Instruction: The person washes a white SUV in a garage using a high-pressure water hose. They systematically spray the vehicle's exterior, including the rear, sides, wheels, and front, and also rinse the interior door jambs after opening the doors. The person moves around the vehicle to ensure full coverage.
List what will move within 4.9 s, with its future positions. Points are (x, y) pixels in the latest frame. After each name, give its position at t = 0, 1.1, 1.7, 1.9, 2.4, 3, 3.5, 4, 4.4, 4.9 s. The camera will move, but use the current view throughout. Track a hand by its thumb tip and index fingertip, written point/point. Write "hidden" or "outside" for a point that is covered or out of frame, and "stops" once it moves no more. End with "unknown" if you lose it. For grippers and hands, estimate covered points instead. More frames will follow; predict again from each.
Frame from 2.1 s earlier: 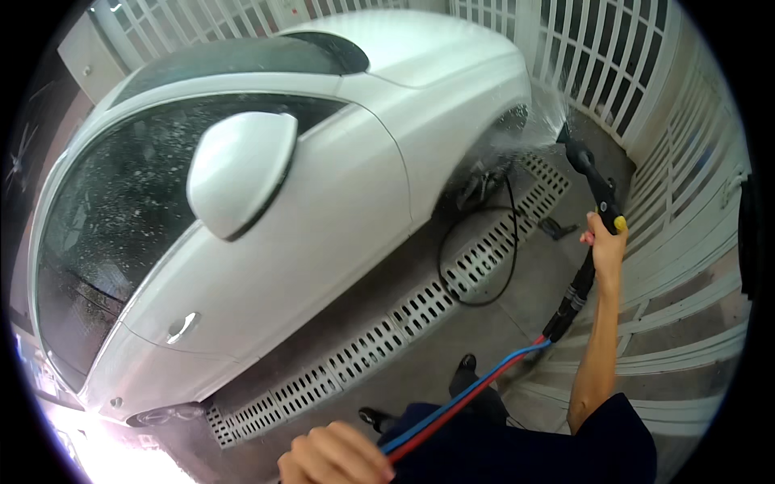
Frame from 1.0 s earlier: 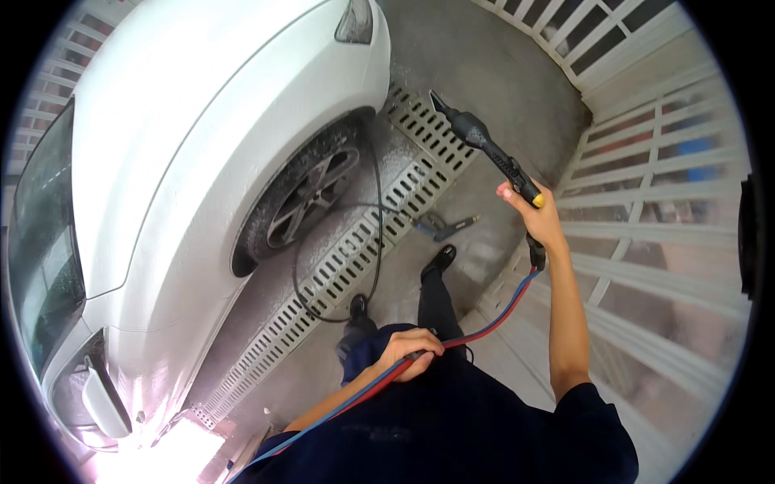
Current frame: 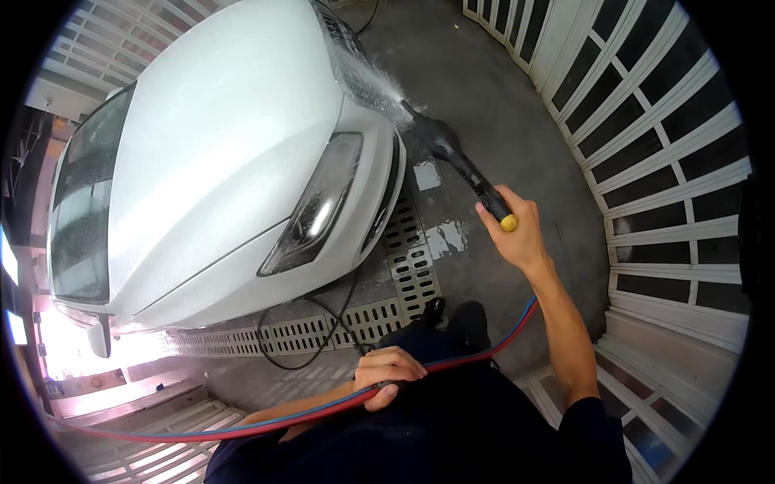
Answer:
black spray gun with yellow knob: (470, 173) outside outside outside outside (155, 8) (134, 72) (89, 101) (66, 140) (89, 173)
red and blue twin hose with black ball stopper: (375, 392) outside outside outside outside (173, 10) (130, 42) (111, 98) (98, 122) (91, 142)
left hand: (399, 387)/(416, 379) outside outside outside outside (173, 10)/(174, 10) (133, 39)/(134, 39) (119, 82)/(120, 82) (103, 112)/(102, 113) (92, 142)/(92, 142)
right hand: (481, 214)/(489, 206) outside outside outside outside (159, 9)/(157, 10) (139, 67)/(138, 69) (91, 100)/(90, 100) (70, 139)/(69, 140) (91, 171)/(91, 172)

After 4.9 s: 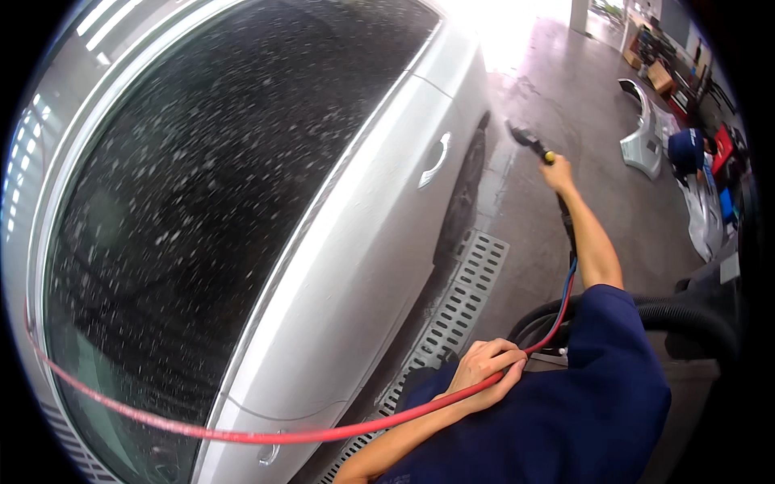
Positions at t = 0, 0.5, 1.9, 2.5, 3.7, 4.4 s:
black spray gun with yellow knob: (539, 149) (524, 160) outside (422, 1) (339, 22) outside
red and blue twin hose with black ball stopper: (375, 426) (508, 167) outside outside (296, 27) (266, 47)
left hand: (521, 362)/(524, 356) (577, 149)/(580, 152) outside outside (290, 28)/(292, 29) (263, 48)/(263, 48)
right hand: (541, 162)/(544, 159) (543, 164)/(539, 164) outside outside/(424, 1) (341, 20)/(341, 22) (307, 2)/(307, 3)

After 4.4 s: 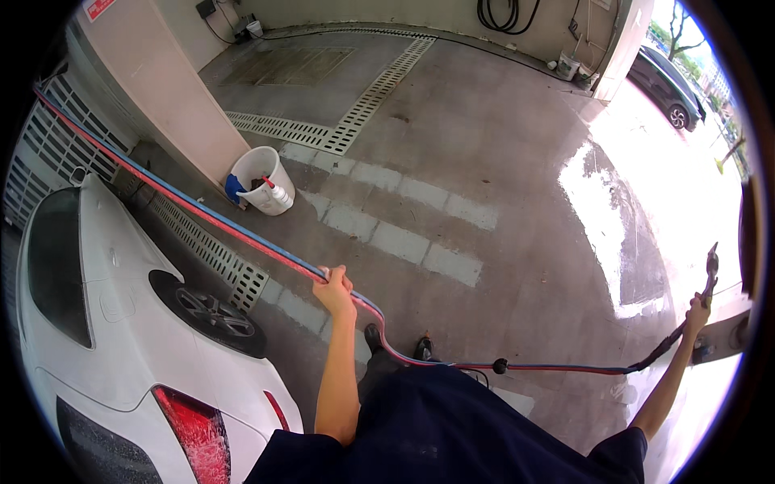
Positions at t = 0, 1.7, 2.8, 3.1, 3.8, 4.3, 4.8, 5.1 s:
right hand: (694, 300)/(695, 295) (436, 221)/(435, 225) (551, 140)/(549, 142) (564, 130)/(563, 130) (592, 58)/(594, 67) (602, 51)/(601, 59) (601, 35)/(599, 40) (603, 41)/(600, 45)

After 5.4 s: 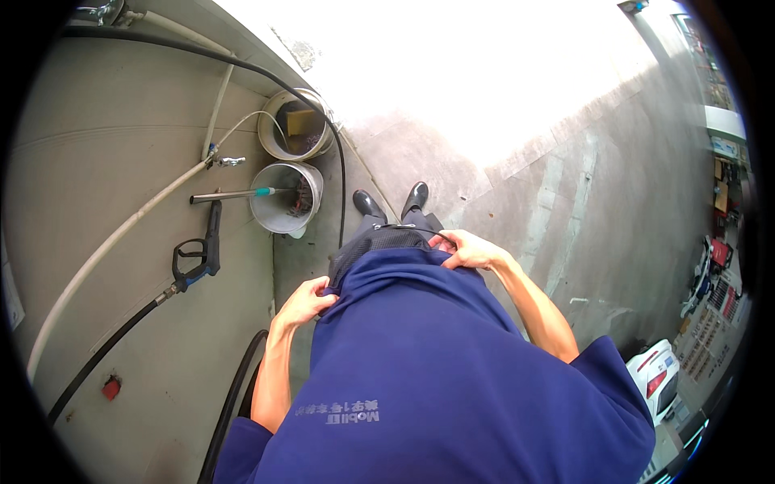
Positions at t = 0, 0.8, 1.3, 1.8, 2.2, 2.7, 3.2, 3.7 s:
yellow sponge and dark wash mitt: (300, 126) (300, 126) (300, 126) (301, 125) (306, 130) (320, 138) (558, 221) (638, 241)
left hand: (334, 301)/(331, 298) (295, 236)/(294, 233) (320, 150)/(313, 143) (307, 132)/(306, 125) (301, 148)/(296, 143) (324, 140)/(308, 128) (553, 217)/(548, 215) (640, 229)/(635, 234)
right hand: (442, 271)/(427, 248) (398, 249)/(396, 246) (418, 263)/(423, 262) (406, 224)/(409, 225) (423, 255)/(421, 257) (423, 343)/(419, 343) (517, 323)/(513, 321) (537, 336)/(532, 336)

